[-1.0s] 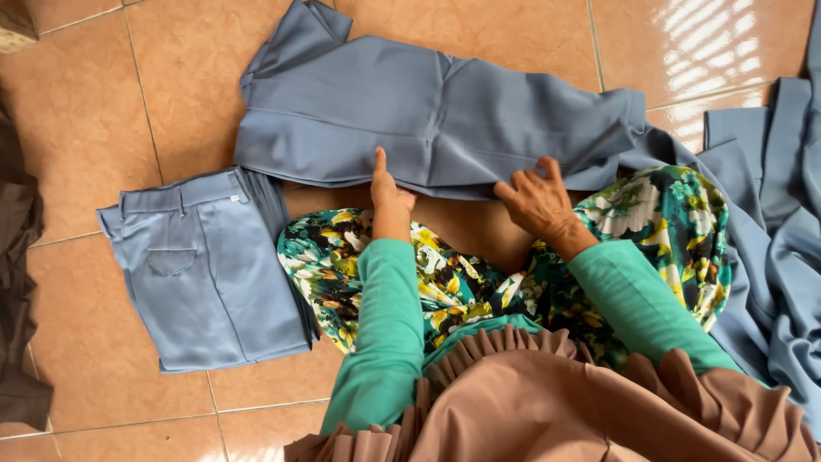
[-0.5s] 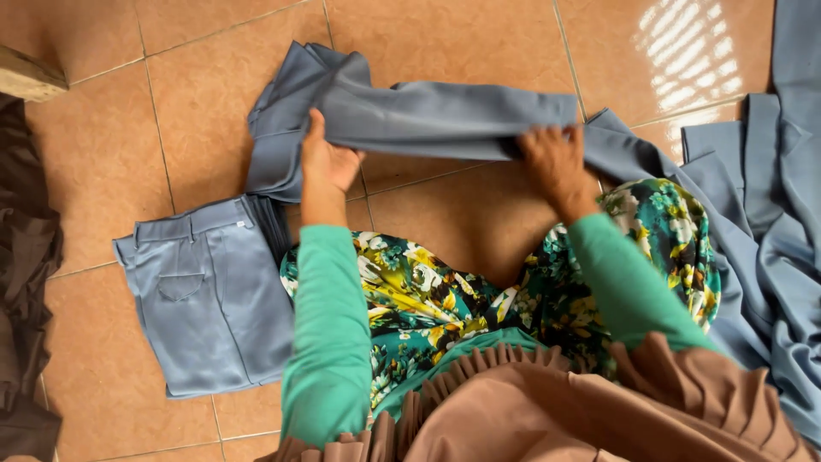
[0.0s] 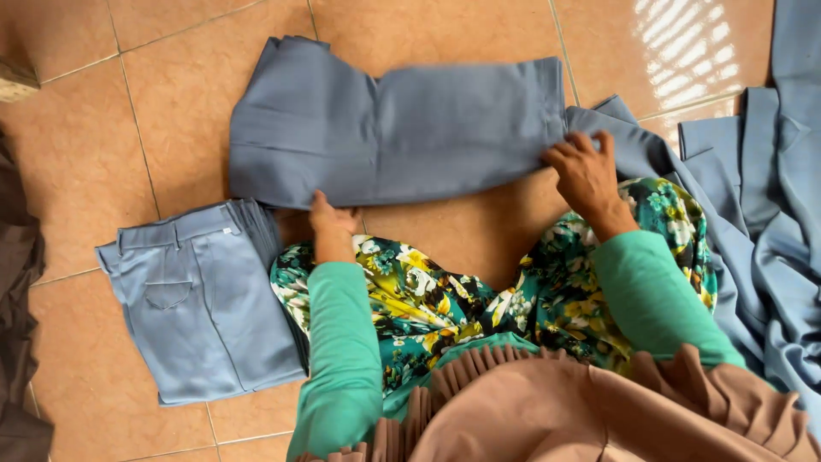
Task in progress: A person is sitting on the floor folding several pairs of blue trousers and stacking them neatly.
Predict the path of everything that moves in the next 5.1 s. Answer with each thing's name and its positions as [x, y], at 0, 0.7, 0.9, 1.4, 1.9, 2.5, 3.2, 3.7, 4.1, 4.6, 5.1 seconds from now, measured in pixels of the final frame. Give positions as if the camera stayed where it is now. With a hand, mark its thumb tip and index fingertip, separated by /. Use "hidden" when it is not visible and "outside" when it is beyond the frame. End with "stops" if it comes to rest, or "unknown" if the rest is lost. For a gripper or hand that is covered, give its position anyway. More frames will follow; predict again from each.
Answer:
blue trousers: [398, 131] [402, 142] [406, 142] [483, 132] [451, 114] [422, 130] [514, 130] [462, 133] [443, 134] [443, 133] [342, 158]
left hand: [316, 189]/[336, 195] [364, 201]/[326, 192] [381, 197]/[372, 179] [483, 193]/[484, 163] [490, 144]/[498, 137] [396, 169]/[375, 142] [554, 196]/[550, 170] [375, 167]/[365, 166] [355, 190]/[338, 184] [384, 186]/[344, 200] [317, 151]/[319, 140]
right hand: [564, 164]/[548, 159] [545, 166]/[571, 156] [548, 160]/[574, 128] [720, 119]/[719, 67] [593, 131]/[570, 59] [551, 158]/[586, 134] [659, 65]/outside [467, 150]/[467, 123] [466, 232]/[468, 183] [469, 236]/[479, 175] [443, 219]/[426, 200]

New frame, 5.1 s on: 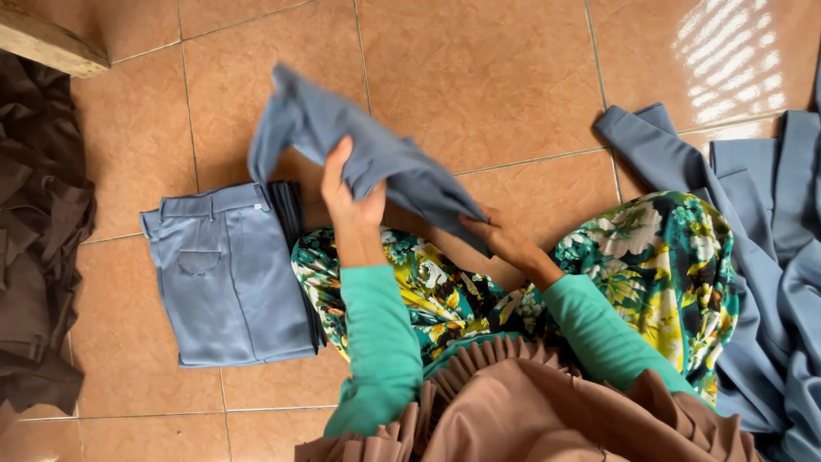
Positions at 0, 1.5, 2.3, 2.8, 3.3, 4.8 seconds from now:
blue trousers: [369, 149] [455, 134] [469, 170] [470, 139] [143, 232] [203, 276]
left hand: [347, 138]/[350, 128] [488, 208]/[478, 220] [492, 243]/[484, 242] [425, 210]/[429, 198] [171, 317]/[166, 294] [263, 217]/[233, 200]
right hand: [461, 218]/[446, 198] [517, 217]/[533, 218] [533, 165]/[528, 172] [542, 75]/[549, 70] [154, 98]/[151, 73] [281, 212]/[259, 179]

